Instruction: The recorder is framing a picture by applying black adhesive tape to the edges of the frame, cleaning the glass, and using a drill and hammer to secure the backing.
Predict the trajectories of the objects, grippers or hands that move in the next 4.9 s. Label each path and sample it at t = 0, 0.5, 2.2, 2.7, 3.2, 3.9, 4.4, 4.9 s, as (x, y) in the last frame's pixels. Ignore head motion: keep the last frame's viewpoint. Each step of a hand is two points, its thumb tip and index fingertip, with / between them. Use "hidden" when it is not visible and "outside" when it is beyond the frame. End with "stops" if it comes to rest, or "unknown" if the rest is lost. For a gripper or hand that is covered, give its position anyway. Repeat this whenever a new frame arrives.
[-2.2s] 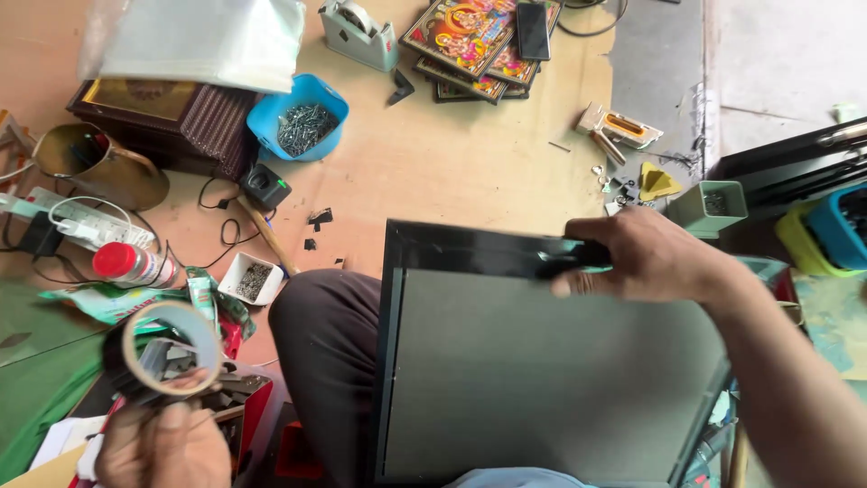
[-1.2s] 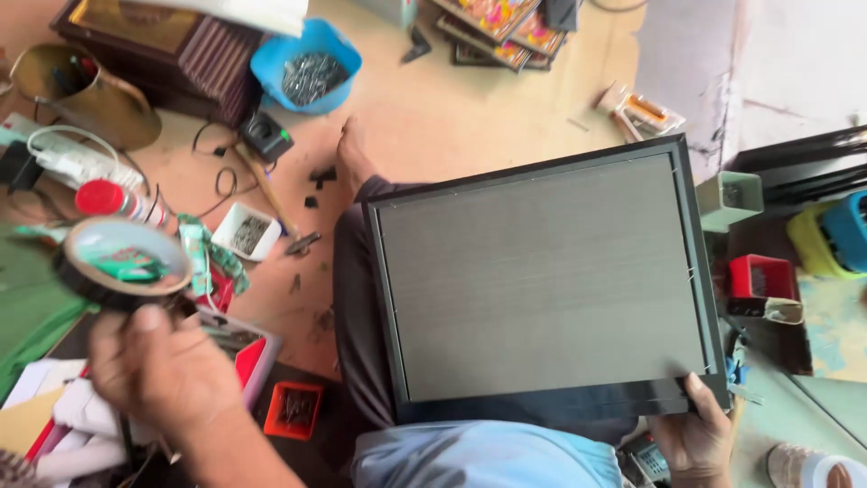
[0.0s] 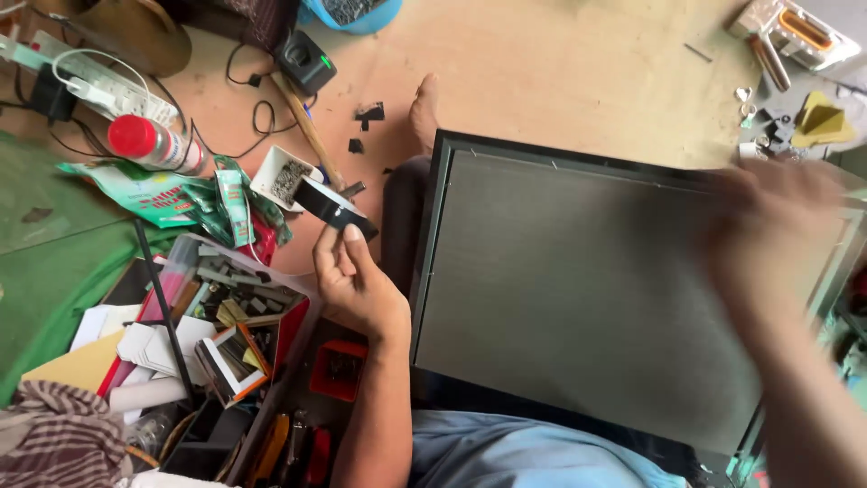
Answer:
black picture frame with grey backing: (610, 301) (575, 299) stops
roll of black tape: (333, 207) (353, 206) hidden hidden (864, 256) (852, 257) hidden hidden
left hand: (352, 229)/(344, 214) (369, 238)/(361, 232) (398, 158)/(398, 172) (404, 154)/(401, 167) (404, 160)/(402, 172) (394, 160)/(394, 167) (395, 168)/(399, 174) (394, 168)/(400, 160)
right hand: (720, 197)/(705, 183) (689, 161)/(686, 143) unknown

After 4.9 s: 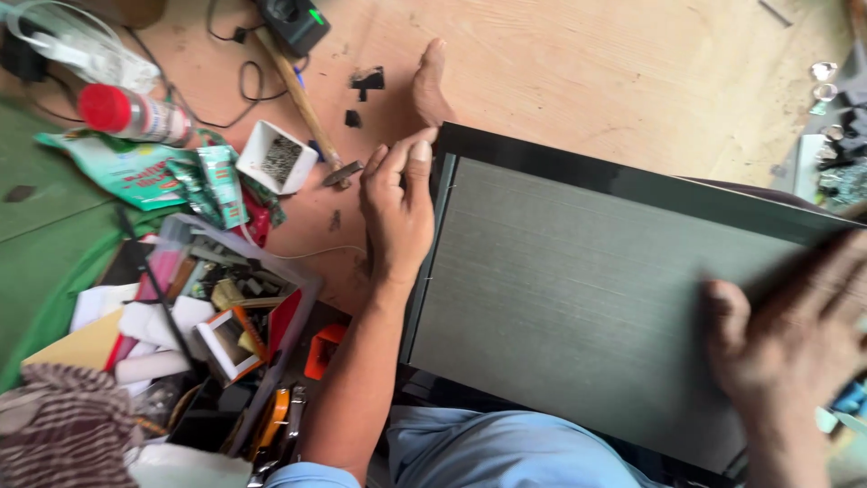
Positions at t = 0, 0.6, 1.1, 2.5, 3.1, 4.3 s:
roll of black tape: hidden hidden hidden outside outside (733, 130)
yellow-handled scissors: hidden hidden hidden (773, 340) (805, 361) hidden
left hand: (415, 140)/(423, 126) (407, 119)/(450, 115) (448, 117)/(455, 102) outside outside (707, 199)/(710, 187)
right hand: (716, 279)/(848, 239) (431, 203)/(476, 109) (442, 236)/(482, 149) (755, 379)/(787, 376) (832, 441)/(801, 390) outside

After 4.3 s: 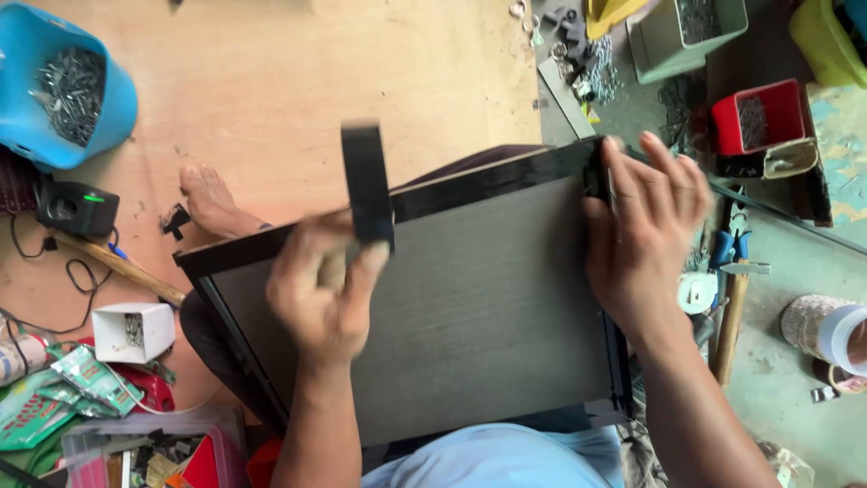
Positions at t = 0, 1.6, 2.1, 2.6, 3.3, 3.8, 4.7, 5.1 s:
roll of black tape: (367, 184) hidden hidden (697, 160) (643, 184) hidden hidden hidden
left hand: (386, 243)/(378, 235) (189, 328)/(185, 336) (173, 296)/(186, 300) (186, 289)/(192, 295) (183, 288)/(182, 295) (190, 288)/(197, 289) (201, 276)/(213, 276) (218, 284)/(208, 283)

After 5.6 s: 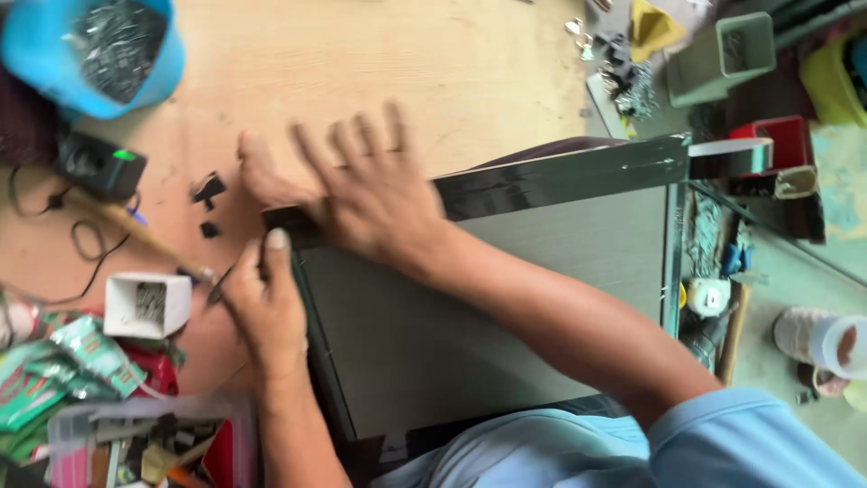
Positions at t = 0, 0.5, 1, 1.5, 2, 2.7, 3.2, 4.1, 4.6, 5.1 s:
black picture frame with grey backing: (494, 305) (494, 305) (494, 305) (494, 305) (494, 305) (494, 305) (494, 305) (474, 288) (448, 287) (466, 239)
roll of black tape: (732, 157) (732, 157) (732, 157) (716, 144) (785, 134) (799, 138) (769, 71) (409, 69) (355, 122) (255, 163)
yellow-handled scissors: (681, 291) (681, 291) (681, 291) (643, 255) (653, 282) (648, 273) (659, 250) (684, 286) stops
left hand: (279, 233)/(285, 243) (262, 232)/(283, 262) (257, 207)/(243, 211) (726, 154)/(715, 135) (731, 168)/(749, 152) (746, 169)/(751, 151) (769, 91)/(753, 97) (392, 108)/(401, 73) (345, 150)/(350, 113) (258, 186)/(243, 152)
right hand: (309, 187)/(311, 111) (681, 85)/(708, 26) (711, 229)/(731, 220) (636, 299)/(653, 285) (662, 354)/(649, 313) (658, 338)/(654, 296) (654, 311)/(652, 287) (645, 194)/(668, 161) (636, 334)/(641, 303) (679, 157)/(670, 154)

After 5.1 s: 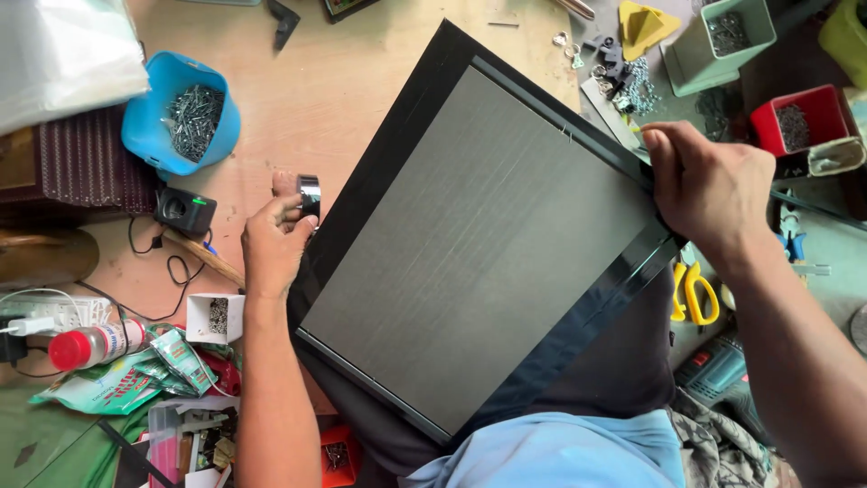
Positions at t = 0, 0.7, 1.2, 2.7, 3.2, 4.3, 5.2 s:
roll of black tape: (309, 201) (567, 272) (578, 271) (752, 313) (749, 290) (743, 281) (737, 268)
left hand: (313, 217)/(303, 194) (573, 330)/(566, 287) (547, 287)/(541, 248) (452, 33)/(446, 41) (470, 32)/(463, 41) (461, 35)/(456, 40) (696, 343)/(718, 230)
right hand: (658, 139)/(654, 138) (559, 341)/(579, 311) (556, 329)/(590, 308) (724, 320)/(754, 287) (727, 294)/(750, 260) (711, 281)/(714, 254) (716, 269)/(715, 241)

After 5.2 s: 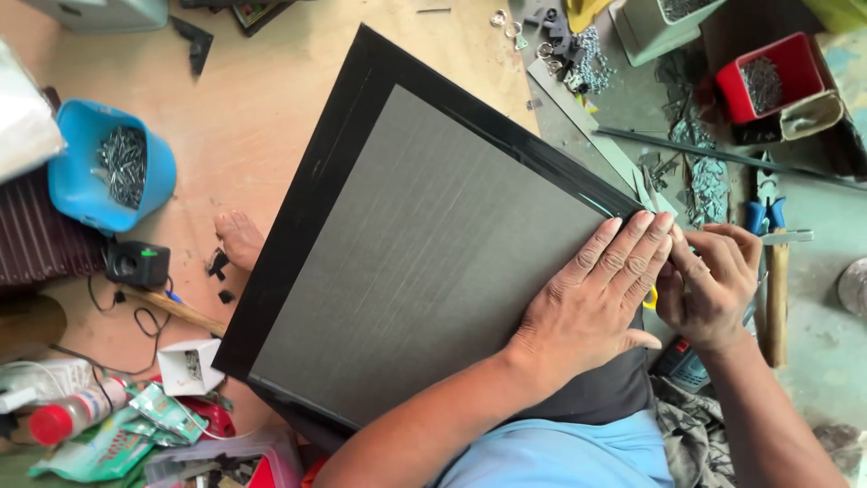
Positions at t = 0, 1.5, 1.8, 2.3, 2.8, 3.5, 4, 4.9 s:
roll of black tape: (691, 255) (708, 268) (711, 260) (717, 274) (717, 282) (722, 286) (723, 387) (553, 306)
yellow-handled scissors: (650, 264) (650, 264) (668, 286) (717, 233) (818, 169) (756, 145) (760, 193) hidden
left hand: (655, 345)/(661, 226) (650, 240)/(658, 224) (675, 245)/(690, 207) (671, 251)/(686, 208) (662, 250)/(700, 220) (668, 250)/(708, 216) (749, 356)/(793, 338) (514, 304)/(543, 250)
right hand: (671, 258)/(666, 229) (707, 284)/(721, 235) (665, 283)/(679, 278) (718, 284)/(727, 264) (845, 152)/outside (816, 93)/(782, 86) (794, 175)/(787, 165) (669, 253)/(668, 220)

